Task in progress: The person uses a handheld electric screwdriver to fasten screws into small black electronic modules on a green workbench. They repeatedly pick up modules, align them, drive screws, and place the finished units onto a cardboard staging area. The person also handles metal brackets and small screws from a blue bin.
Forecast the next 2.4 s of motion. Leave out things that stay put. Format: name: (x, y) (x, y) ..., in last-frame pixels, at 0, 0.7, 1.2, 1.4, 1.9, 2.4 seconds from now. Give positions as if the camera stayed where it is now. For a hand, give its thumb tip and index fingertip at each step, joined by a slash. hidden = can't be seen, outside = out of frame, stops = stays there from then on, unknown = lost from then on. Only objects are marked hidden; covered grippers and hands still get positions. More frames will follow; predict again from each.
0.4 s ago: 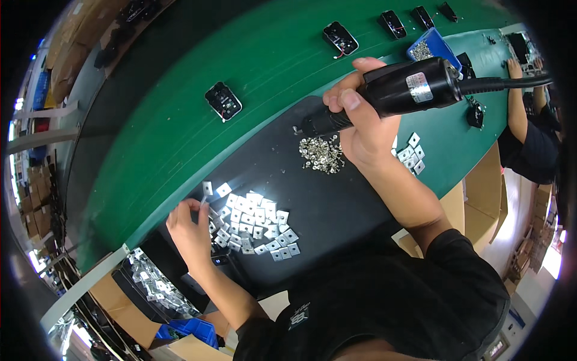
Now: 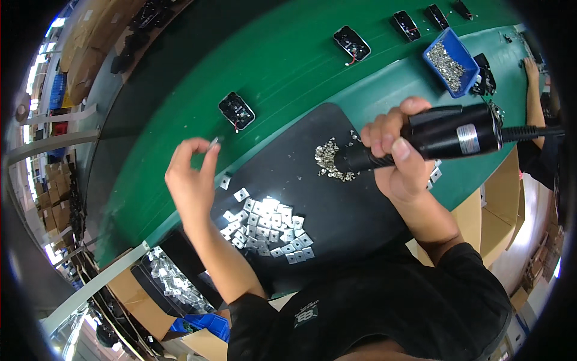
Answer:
black electric screwdriver: (426, 138) (411, 155) (425, 203) (417, 234) (406, 235) (392, 224)
black electronic module: (236, 111) (235, 140) (296, 194) stops
square metal bracket: (215, 143) (234, 133) (272, 173) (294, 197) stops
small silver screw: hidden (326, 185) (329, 224) (325, 232) (317, 245) (311, 232)
left hand: (213, 149)/(204, 148) (231, 136)/(224, 127) (313, 223)/(303, 200) (328, 229)/(324, 222) (326, 233)/(316, 231) (324, 225)/(315, 220)
right hand: (392, 145)/(405, 96) (394, 174)/(399, 125) (452, 210)/(454, 151) (447, 245)/(454, 199) (438, 244)/(440, 194) (423, 248)/(427, 197)

